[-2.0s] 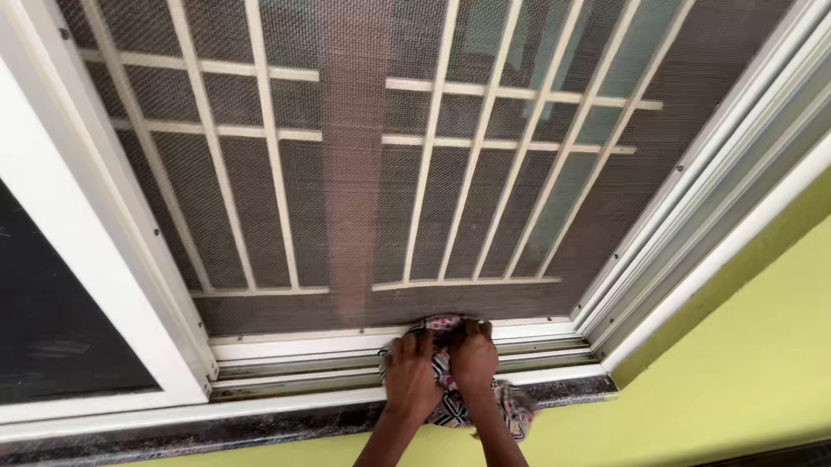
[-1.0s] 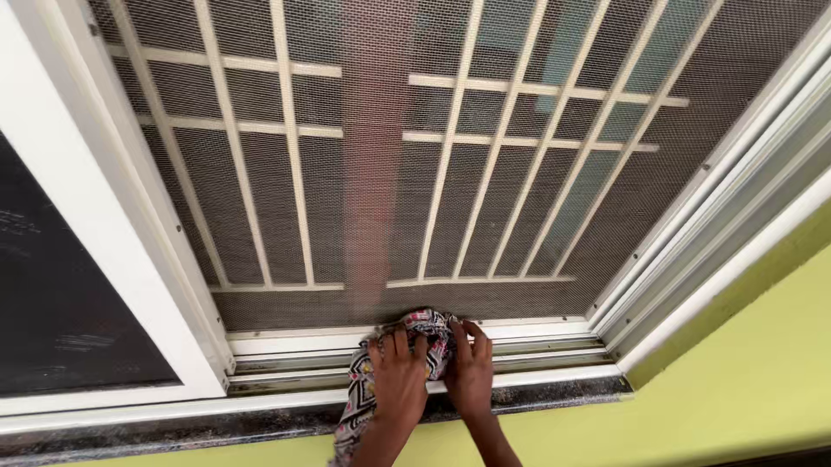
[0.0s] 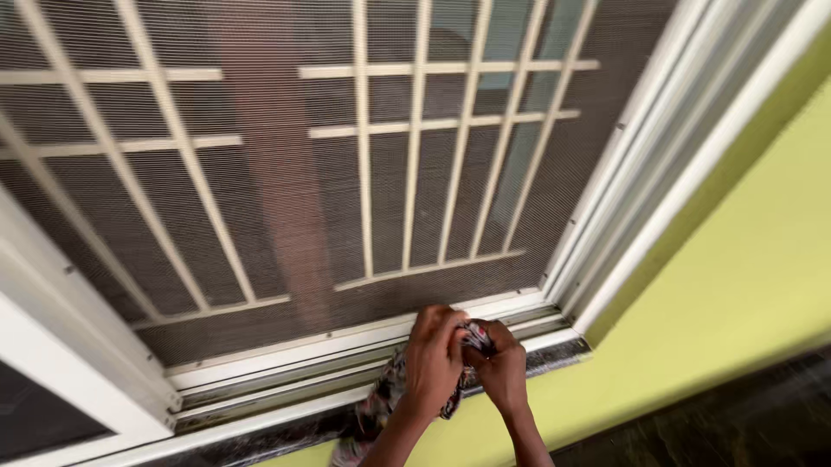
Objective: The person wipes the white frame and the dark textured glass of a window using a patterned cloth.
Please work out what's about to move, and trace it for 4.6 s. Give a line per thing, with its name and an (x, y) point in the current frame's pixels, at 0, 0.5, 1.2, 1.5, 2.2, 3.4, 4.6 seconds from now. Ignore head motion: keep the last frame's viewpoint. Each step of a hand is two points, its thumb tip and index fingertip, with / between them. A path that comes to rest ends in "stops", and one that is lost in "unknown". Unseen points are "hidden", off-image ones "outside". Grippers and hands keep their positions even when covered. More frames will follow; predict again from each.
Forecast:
patterned cloth: (415, 379) (502, 349) (483, 369) (483, 352) (392, 380) (296, 420) (214, 448)
left hand: (464, 331)/(461, 321) (492, 340)/(498, 303) (473, 344)/(468, 338) (474, 341)/(474, 307) (390, 365)/(381, 353) (312, 377)/(297, 379) (188, 435)/(167, 410)
right hand: (471, 347)/(472, 320) (538, 312)/(552, 295) (478, 306)/(489, 298) (509, 301)/(505, 295) (381, 326)/(407, 305) (313, 341)/(323, 323) (180, 384)/(156, 366)

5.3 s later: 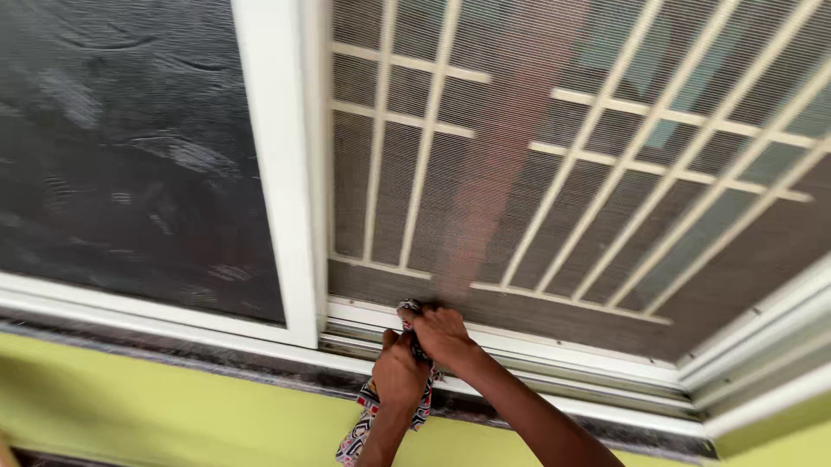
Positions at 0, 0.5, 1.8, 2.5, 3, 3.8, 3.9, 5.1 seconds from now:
patterned cloth: (396, 383) (444, 400) (417, 386) (555, 399) (471, 398) (376, 379) (376, 379) (581, 408)
left hand: (421, 353)/(414, 341) (443, 370)/(439, 347) (463, 348)/(466, 317) (553, 363)/(579, 334) (458, 361)/(434, 327) (358, 322)/(357, 299) (366, 323)/(368, 298) (607, 369)/(601, 358)
right hand: (420, 326)/(405, 314) (453, 336)/(444, 327) (487, 354)/(488, 326) (603, 381)/(626, 357) (486, 326)/(485, 320) (396, 327)/(381, 295) (406, 332)/(392, 297) (639, 380)/(632, 353)

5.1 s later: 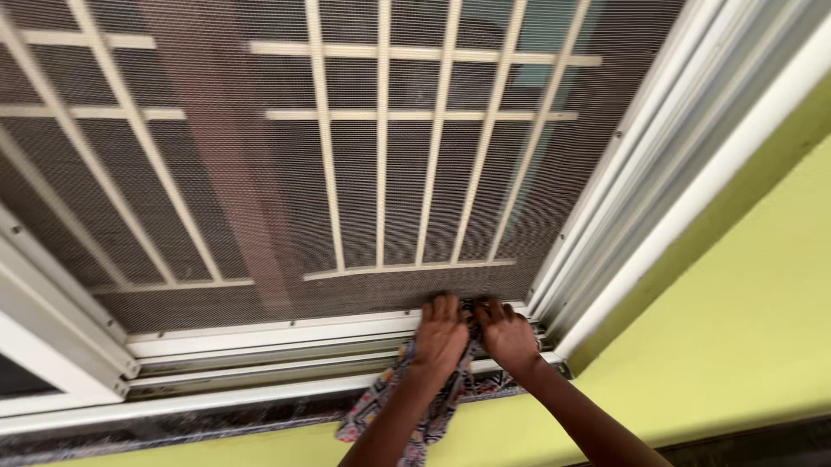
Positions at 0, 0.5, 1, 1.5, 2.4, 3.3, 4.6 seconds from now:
patterned cloth: (435, 376) (481, 385) (470, 386) (399, 382) (197, 437) (286, 407) (484, 375)
left hand: (453, 330)/(448, 320) (496, 324)/(491, 315) (470, 330)/(467, 315) (351, 347)/(346, 322) (151, 394)/(138, 379) (333, 355)/(328, 347) (505, 338)/(502, 328)
right hand: (486, 330)/(476, 305) (512, 317)/(521, 296) (485, 318)/(495, 299) (365, 327)/(369, 310) (156, 381)/(146, 366) (351, 344)/(341, 333) (527, 318)/(525, 313)

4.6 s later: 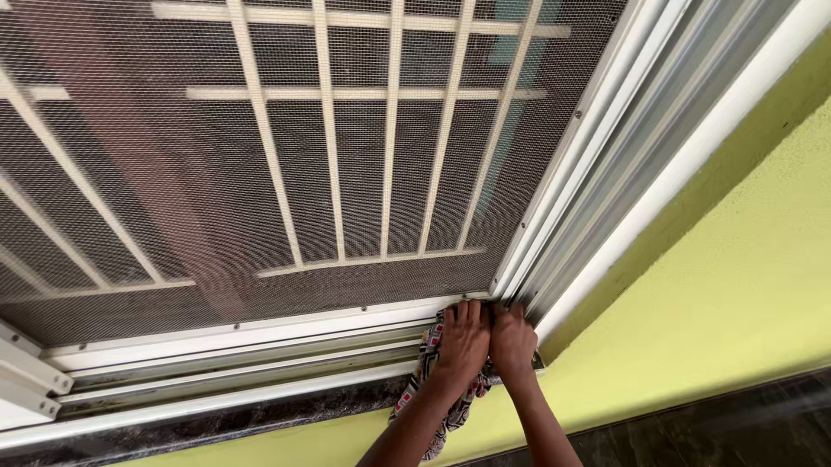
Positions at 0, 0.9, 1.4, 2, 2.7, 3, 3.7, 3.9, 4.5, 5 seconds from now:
patterned cloth: (454, 376) (395, 394) (280, 422) outside (158, 454) (253, 435) (454, 408) (465, 408) (390, 423) (447, 404)
left hand: (476, 337)/(473, 327) (375, 348)/(369, 332) (255, 369)/(249, 349) (14, 439)/(12, 424) (151, 428)/(142, 399) (260, 396)/(253, 377) (449, 370)/(445, 353) (431, 374)/(449, 352) (385, 347)/(387, 330) (477, 400)/(459, 365)
right hand: (497, 317)/(495, 311) (397, 347)/(389, 322) (282, 365)/(276, 340) (62, 434)/(44, 414) (178, 425)/(161, 395) (268, 406)/(259, 372) (467, 358)/(460, 341) (487, 370)/(485, 360) (428, 384)/(430, 374) (501, 322)/(510, 312)

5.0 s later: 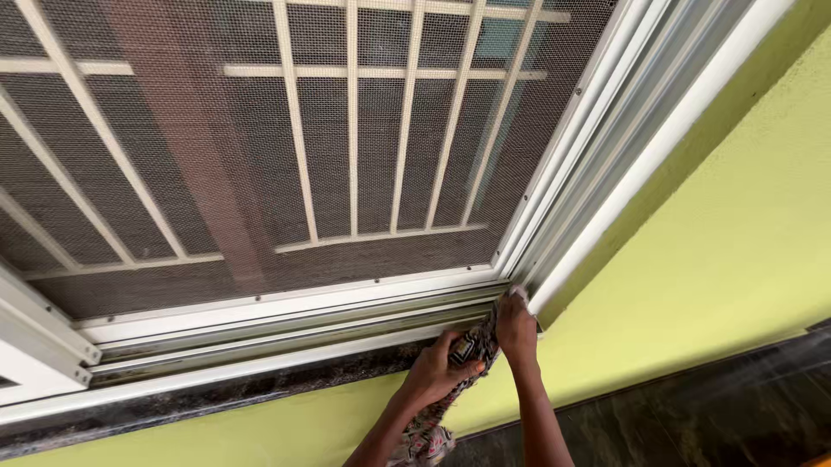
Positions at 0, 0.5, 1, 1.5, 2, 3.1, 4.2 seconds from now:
patterned cloth: (452, 370) (434, 354) (383, 302) (385, 317) (389, 331) (386, 328) (385, 326)
left hand: (480, 362)/(462, 335) (445, 335)/(434, 323) (392, 283)/(393, 263) (399, 294)/(384, 285) (417, 335)/(416, 295) (418, 316)/(416, 299) (417, 292)/(413, 278)
right hand: (498, 296)/(505, 287) (482, 292)/(492, 303) (456, 288)/(451, 275) (464, 307)/(463, 292) (468, 317)/(456, 306) (469, 315)/(464, 312) (451, 311)/(459, 298)

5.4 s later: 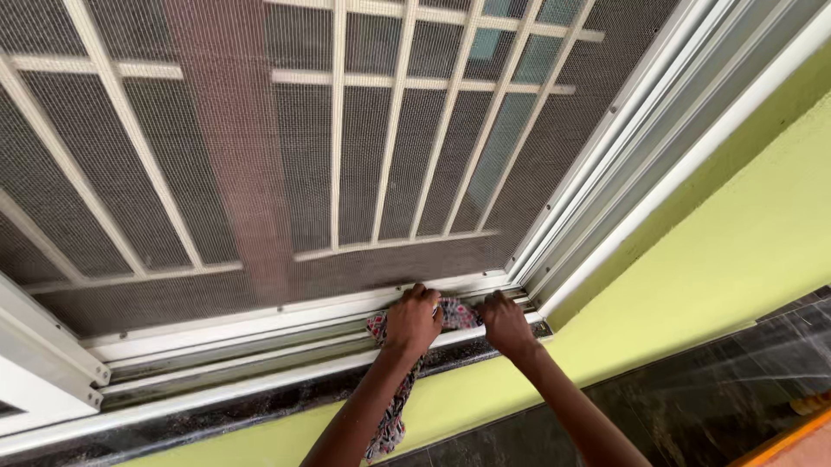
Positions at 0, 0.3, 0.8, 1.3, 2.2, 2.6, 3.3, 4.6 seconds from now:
patterned cloth: (409, 340) (403, 346) (414, 341) (421, 335) (332, 392) (357, 364) (412, 345) (404, 361)
left hand: (435, 309)/(431, 297) (423, 326)/(425, 323) (463, 327)/(437, 319) (449, 306)/(449, 297) (351, 339)/(343, 332) (412, 313)/(400, 315) (446, 293)/(438, 288) (417, 327)/(417, 329)
right hand: (491, 312)/(480, 309) (486, 315)/(480, 311) (480, 318)/(479, 311) (464, 312)/(469, 297) (363, 343)/(366, 328) (423, 320)/(419, 307) (470, 308)/(469, 296) (459, 310)/(460, 313)

